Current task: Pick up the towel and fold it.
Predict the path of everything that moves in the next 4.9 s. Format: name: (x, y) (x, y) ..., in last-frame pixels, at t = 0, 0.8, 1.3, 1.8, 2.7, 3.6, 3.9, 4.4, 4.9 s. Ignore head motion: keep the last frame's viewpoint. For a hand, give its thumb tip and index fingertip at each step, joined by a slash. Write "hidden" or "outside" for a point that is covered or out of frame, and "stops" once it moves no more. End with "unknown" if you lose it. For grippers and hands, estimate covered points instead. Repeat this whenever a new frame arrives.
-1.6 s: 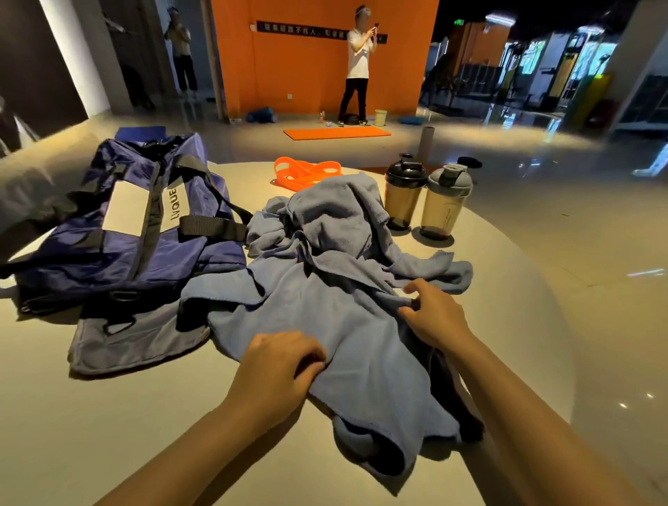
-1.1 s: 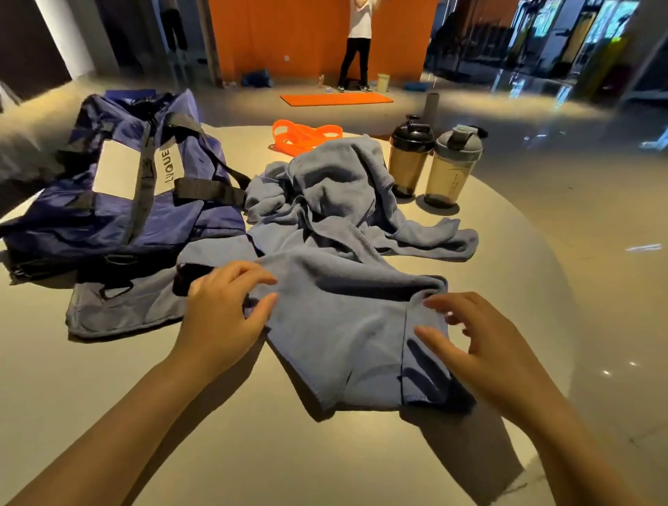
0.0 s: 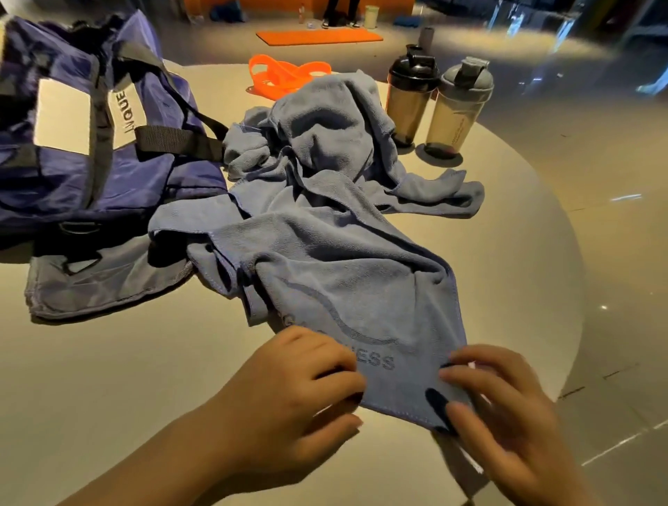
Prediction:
blue-gray towel: (344, 287) (335, 274) (334, 273) (337, 267) (309, 72) hidden hidden outside (330, 189)
left hand: (364, 415)/(361, 394) (324, 344)/(331, 340) (323, 348)/(330, 333) (248, 292)/(259, 279) outside unknown
right hand: (446, 398)/(433, 374) (452, 367)/(440, 364) (403, 380)/(393, 361) (466, 378)/(455, 372) outside unknown

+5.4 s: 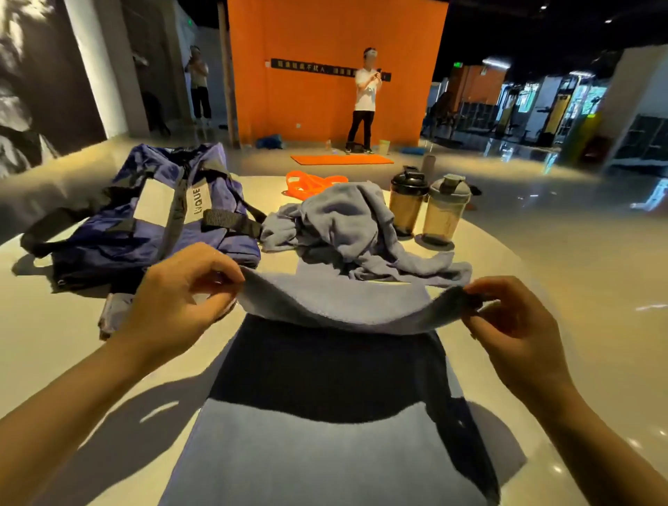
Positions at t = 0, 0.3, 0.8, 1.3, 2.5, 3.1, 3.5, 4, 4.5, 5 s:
blue-gray towel: (339, 386) (341, 429) (348, 389) (351, 412) (346, 390) (346, 374) (350, 331) (381, 165) (379, 148) (381, 170)
left hand: (243, 285)/(246, 278) (248, 425)/(268, 403) (273, 356)/(279, 346) (244, 391)/(256, 380) (231, 496)/(240, 454) (239, 431)/(235, 414) (233, 304)/(232, 299) outside outside outside
right hand: (456, 308)/(462, 285) (442, 434)/(428, 417) (429, 359)/(416, 343) (503, 402)/(482, 375) (476, 439)/(469, 428) (468, 409)/(464, 409) (478, 300)/(470, 277) outside outside outside

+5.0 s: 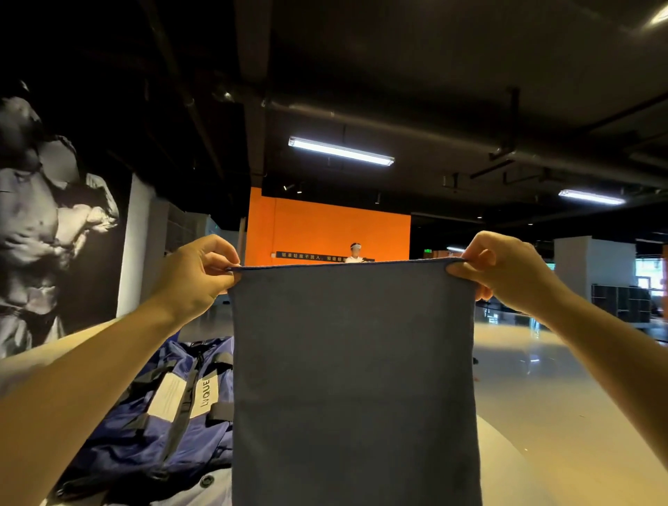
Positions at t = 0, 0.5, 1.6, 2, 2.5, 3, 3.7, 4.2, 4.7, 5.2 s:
blue-gray towel: (355, 386) (377, 414) outside outside outside outside outside outside outside outside
left hand: (241, 274)/(240, 263) (237, 266)/(233, 251) outside outside outside (256, 483)/(258, 454) outside outside outside/(343, 504) outside
right hand: (453, 262)/(461, 260) (486, 259)/(490, 254) outside outside outside (498, 479)/(482, 459) outside outside outside outside

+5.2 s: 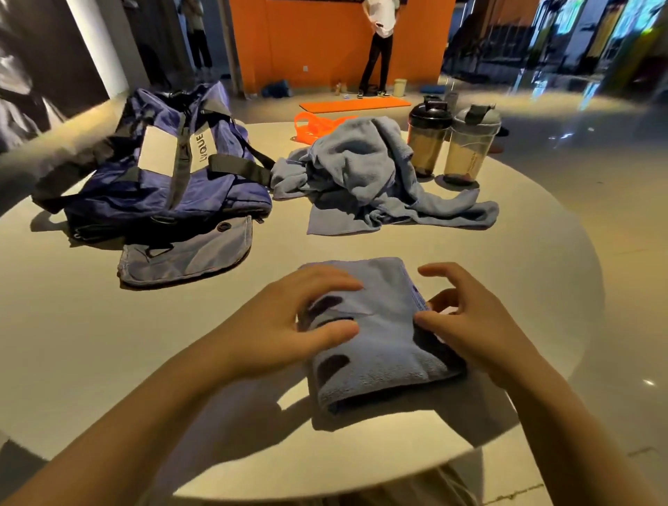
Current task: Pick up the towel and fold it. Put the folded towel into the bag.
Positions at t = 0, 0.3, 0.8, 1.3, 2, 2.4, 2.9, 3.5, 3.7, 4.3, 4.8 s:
blue-gray towel: (376, 329) (382, 326) (382, 328) (381, 321) (417, 339) (400, 341) (459, 285) (424, 275) stops
navy duffel bag: (172, 172) (172, 172) (172, 172) (172, 172) (172, 172) (172, 172) (172, 172) (172, 172) (169, 165) (140, 220) (126, 295)
left hand: (363, 329)/(374, 286) (375, 354)/(387, 304) (385, 368)/(394, 297) (401, 419)/(403, 343) (369, 254)/(369, 258) (410, 322)/(396, 269) (456, 271)/(450, 238) (168, 252)/(152, 215) (171, 257)/(155, 221) (133, 388)/(112, 313) outside/(22, 439)
right hand: (409, 309)/(413, 267) (420, 314)/(420, 276) (426, 346)/(406, 310) (442, 342)/(422, 317) (464, 232)/(443, 257) (400, 304)/(390, 274) (468, 264)/(478, 239) (208, 245)/(210, 202) (204, 249)/(209, 219) (194, 371)/(196, 303) (181, 443)/(202, 340)

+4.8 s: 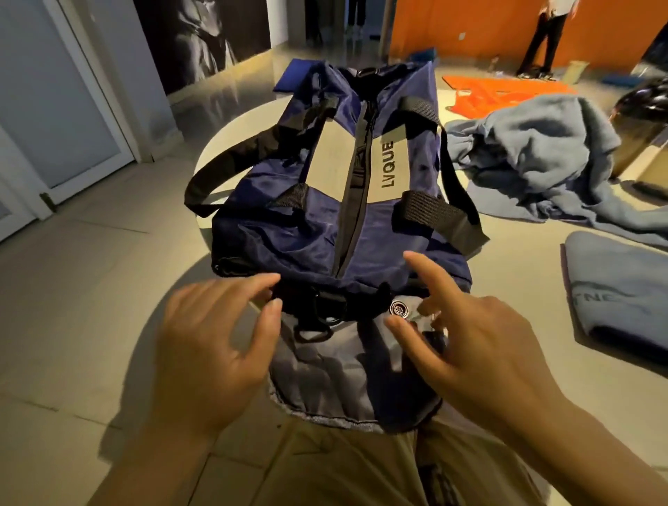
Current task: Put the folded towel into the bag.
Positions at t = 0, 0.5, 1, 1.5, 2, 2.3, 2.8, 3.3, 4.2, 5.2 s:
blue-gray towel: (622, 292) (622, 292) (622, 292) (622, 292) (657, 293) (659, 298) (616, 292) (624, 314) outside (390, 129)
navy duffel bag: (350, 198) (354, 212) (343, 195) (349, 194) (350, 185) stops
left hand: (278, 299)/(279, 273) (362, 151)/(348, 120) (280, 91)/(304, 51) (350, 102)/(357, 75) (632, 282)/(610, 244) (649, 300)/(620, 239) (645, 288)/outside (630, 322)/outside outside (386, 83)/(363, 24)
right hand: (383, 319)/(401, 252) (386, 152)/(399, 116) (451, 97)/(443, 84) (444, 121)/(460, 62) outside (652, 302)/outside (588, 297)/(593, 267) outside outside (386, 116)/(396, 54)

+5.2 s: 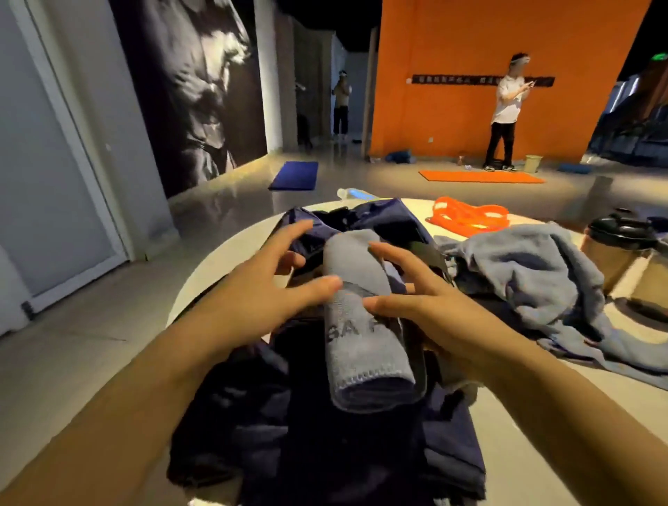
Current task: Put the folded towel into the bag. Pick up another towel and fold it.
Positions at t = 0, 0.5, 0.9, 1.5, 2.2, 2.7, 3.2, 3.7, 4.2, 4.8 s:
blue-gray towel: (362, 318) (304, 252) (284, 239) (278, 273) (309, 257) stops
navy duffel bag: (318, 365) (315, 327) (306, 316) (300, 309) (319, 319) (292, 304) (342, 290) stops
blue-gray towel: (532, 280) (532, 280) (532, 280) (532, 280) (532, 280) (532, 280) (520, 269) (538, 268) (565, 311) (520, 288)
left hand: (353, 280)/(327, 216) (260, 242)/(264, 191) (253, 246)/(260, 193) (257, 247)/(270, 192) (321, 322)/(298, 255) (293, 294)/(283, 261) (478, 350)/(475, 328) (507, 387)/(494, 357) (540, 404)/(515, 352) (539, 270)/(553, 242)
right hand: (357, 304)/(363, 239) (301, 250)/(315, 231) (251, 273)/(284, 254) (248, 297)/(270, 255) (364, 346)/(359, 325) (327, 320)/(325, 298) (516, 302)/(528, 297) (605, 227)/(608, 228) (613, 378)/(612, 384) (542, 323)/(550, 294)

